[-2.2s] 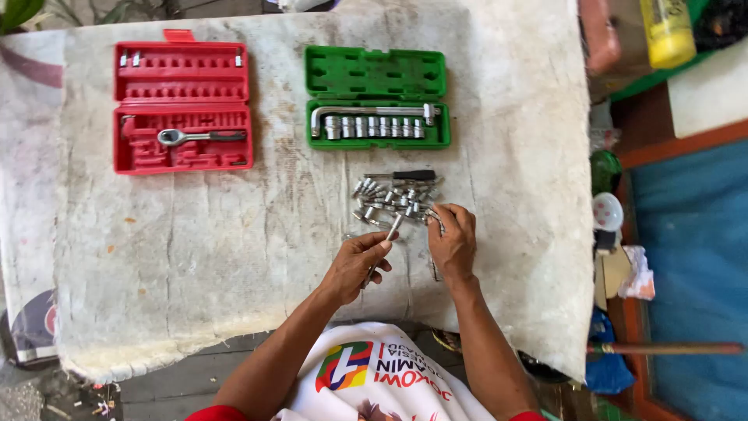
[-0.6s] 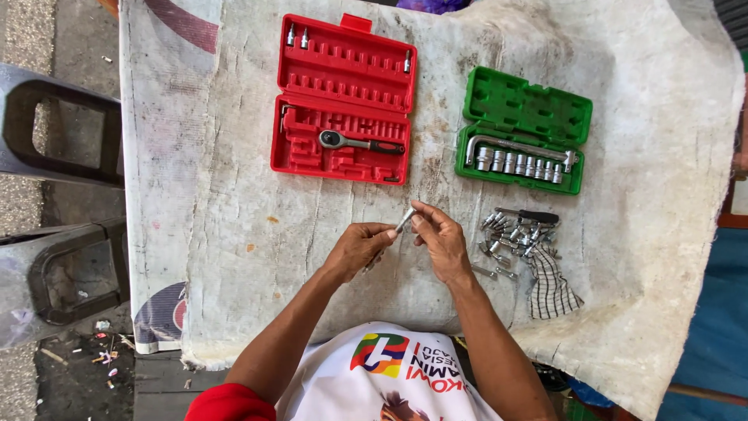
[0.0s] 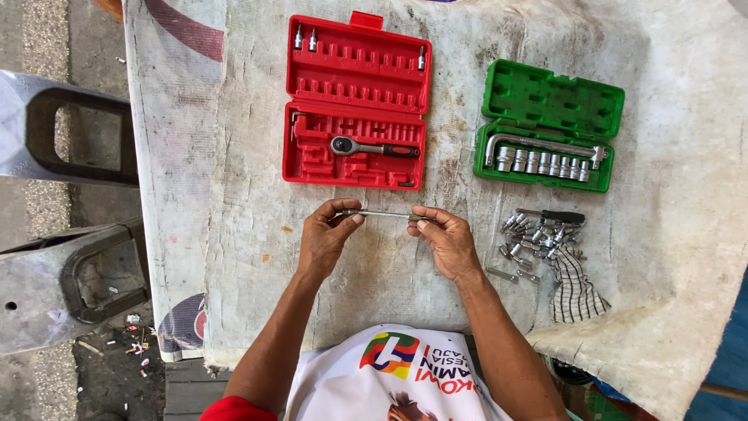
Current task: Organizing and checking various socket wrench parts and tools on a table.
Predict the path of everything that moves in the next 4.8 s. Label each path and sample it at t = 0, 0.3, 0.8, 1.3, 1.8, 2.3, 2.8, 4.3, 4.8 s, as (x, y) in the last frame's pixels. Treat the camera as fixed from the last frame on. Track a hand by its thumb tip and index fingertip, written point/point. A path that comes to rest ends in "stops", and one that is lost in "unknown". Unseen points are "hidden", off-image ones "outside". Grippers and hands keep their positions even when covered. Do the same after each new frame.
long chrome extension bar: (383, 214) (373, 205) (377, 201) (366, 194) (342, 179) (340, 177) (338, 176) (314, 190) (314, 190)
left hand: (359, 218)/(358, 205) (345, 204)/(338, 193) (340, 200)/(338, 190) (328, 198)/(325, 188) (297, 182)/(287, 158) (295, 187)/(286, 164) (295, 188)/(288, 160) (343, 203)/(339, 184) (447, 261)/(452, 247)
right hand: (421, 224)/(415, 211) (415, 216)/(411, 204) (416, 210)/(414, 201) (409, 210)/(407, 198) (385, 201)/(386, 177) (386, 202)/(387, 178) (383, 204)/(385, 176) (393, 212)/(394, 193) (467, 260)/(469, 242)

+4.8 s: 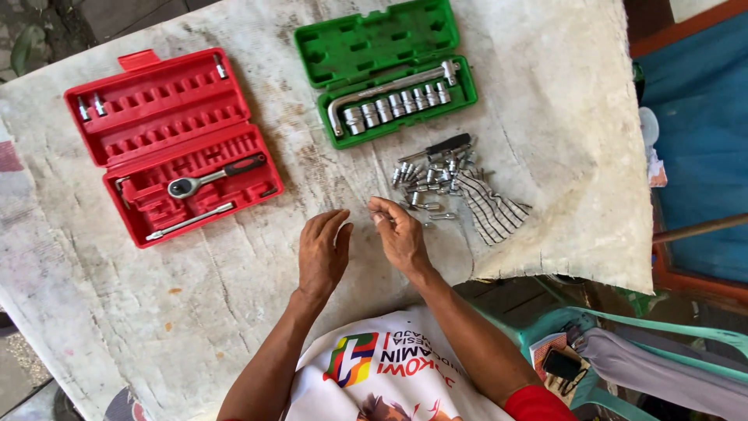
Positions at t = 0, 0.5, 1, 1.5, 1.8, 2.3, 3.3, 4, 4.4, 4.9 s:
black-and-white striped rag: (490, 209) (504, 210) (511, 218) (528, 243) (538, 263) (529, 254) (551, 260) (554, 257) (550, 271) (547, 262)
small chrome bit socket: hidden hidden hidden (458, 198) (488, 210) (486, 210) (506, 233) (502, 245) stops
left hand: (349, 228)/(346, 213) (419, 225)/(423, 210) (421, 214)/(430, 199) (453, 198)/(452, 186) (484, 215)/(485, 194) (482, 221)/(485, 198) (494, 242)/(503, 214) (502, 258)/(487, 197) (505, 260)/(489, 199) (503, 258)/(461, 178)
right hand: (378, 216)/(373, 200) (466, 211)/(463, 194) (454, 216)/(466, 181) (519, 224)/(520, 202) (527, 246)/(530, 225) (506, 242)/(521, 223) (535, 254)/(546, 235) (543, 243)/(553, 224) (535, 260)/(541, 243) (539, 254)/(551, 237)

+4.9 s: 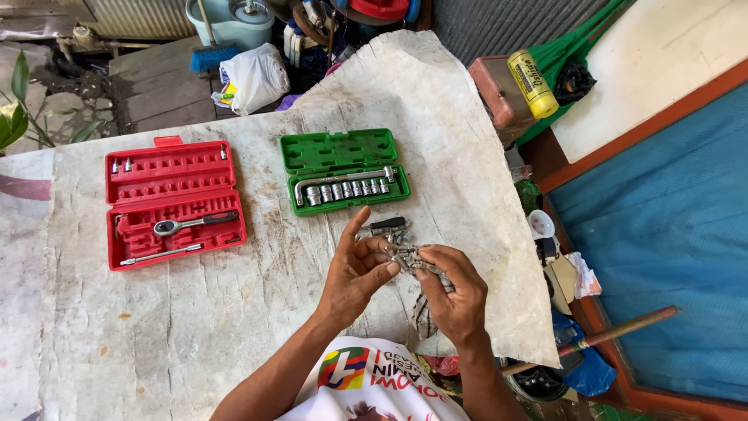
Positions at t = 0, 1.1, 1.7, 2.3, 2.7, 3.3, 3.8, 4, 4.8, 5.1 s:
black-and-white striped rag: (424, 271) (426, 272) (434, 276) (439, 278) (436, 276) (432, 276) (435, 275) (430, 278) (436, 285) (428, 286)
small chrome bit socket: (395, 256) (406, 263) (409, 271) (413, 267) (409, 260) (411, 257) (406, 261) (411, 262) (402, 264) (405, 264)
left hand: (394, 269)/(367, 210) (403, 280)/(382, 222) (397, 273)/(393, 229) (407, 280)/(398, 232) (397, 270)/(394, 238) (403, 273)/(409, 254) (398, 269)/(403, 246) (400, 272)/(408, 253) (398, 272)/(402, 255) (396, 270)/(400, 257)
right hand: (422, 270)/(425, 251) (427, 275)/(428, 262) (430, 271)/(433, 254) (428, 271)/(436, 253) (426, 269)/(430, 254) (421, 272)/(422, 254) (428, 271)/(431, 254) (422, 274)/(423, 257) (426, 280)/(429, 264) (421, 284)/(423, 266)

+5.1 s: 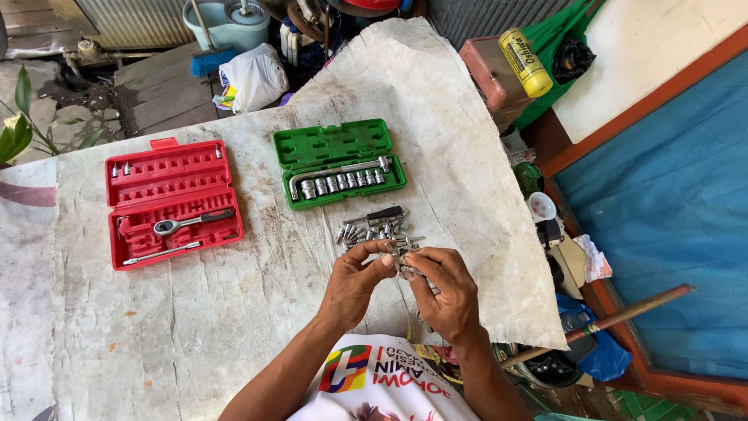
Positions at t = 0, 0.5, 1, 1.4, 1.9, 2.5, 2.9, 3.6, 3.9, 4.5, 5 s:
left hand: (387, 261)/(392, 249) (384, 257)/(389, 243) (380, 256)/(378, 230) (388, 262)/(389, 241) (392, 266)/(395, 246) (393, 266)/(397, 245) (394, 271)/(395, 243) (389, 268)/(395, 252) (387, 266)/(392, 247) stops

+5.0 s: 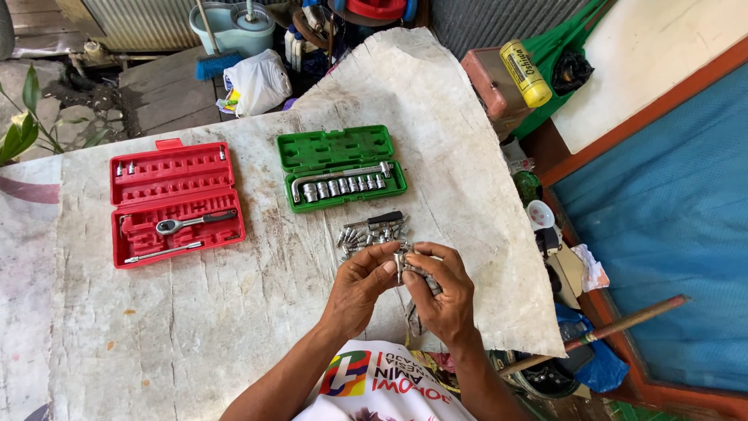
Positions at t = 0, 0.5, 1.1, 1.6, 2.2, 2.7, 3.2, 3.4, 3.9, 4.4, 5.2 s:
small chrome bit socket: (399, 265) (399, 261) (398, 262) (399, 261) (400, 264) (399, 262) (400, 259) (397, 258) (397, 261) (397, 257) (383, 247)
left hand: (390, 266)/(397, 247) (394, 266)/(399, 246) (389, 265)/(397, 245) (392, 266)/(400, 249) (390, 265)/(396, 244) (392, 266)/(400, 249) (393, 268)/(398, 245) (390, 264)/(397, 246) (393, 270)/(398, 250) (393, 267)/(396, 248) (378, 252)/(380, 233)
right hand: (410, 273)/(411, 256) (412, 271)/(420, 258) (416, 268)/(418, 253) (410, 270)/(411, 255) (411, 271)/(411, 257) (407, 272)/(408, 259) (411, 270)/(411, 255) (406, 272)/(406, 258) (408, 272)/(408, 258) (407, 270)/(407, 256) (398, 280)/(396, 264)

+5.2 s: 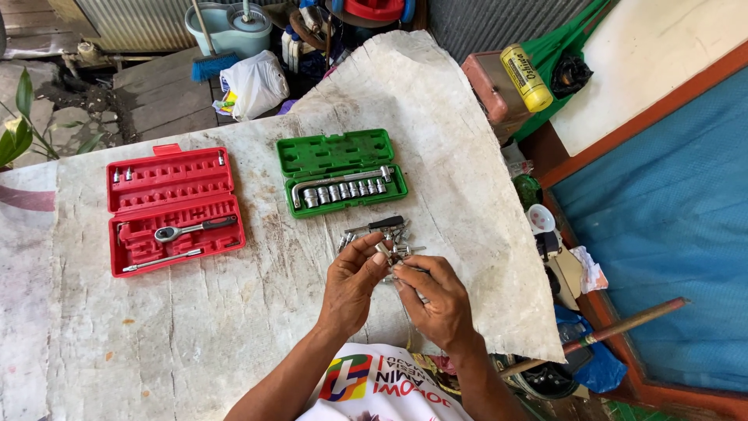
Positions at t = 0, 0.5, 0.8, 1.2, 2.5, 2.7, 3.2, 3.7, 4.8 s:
small chrome bit socket: (385, 251) (386, 257) (385, 257) (387, 257) (396, 264) (389, 259) (393, 266) (389, 264) (396, 264)
left hand: (379, 257)/(381, 237) (379, 260)/(384, 240) (379, 261)/(383, 242) (380, 260)/(384, 243) (397, 278)/(399, 252) (384, 268)/(387, 244) (394, 278)/(382, 238) (385, 273)/(366, 223) (393, 277)/(367, 224)
right hand: (400, 284)/(397, 269) (406, 275)/(404, 262) (402, 279)/(399, 264) (401, 279)/(399, 266) (408, 273)/(407, 258) (398, 284)/(396, 268) (407, 274)/(406, 261) (404, 282)/(401, 268) (410, 272)/(408, 258)

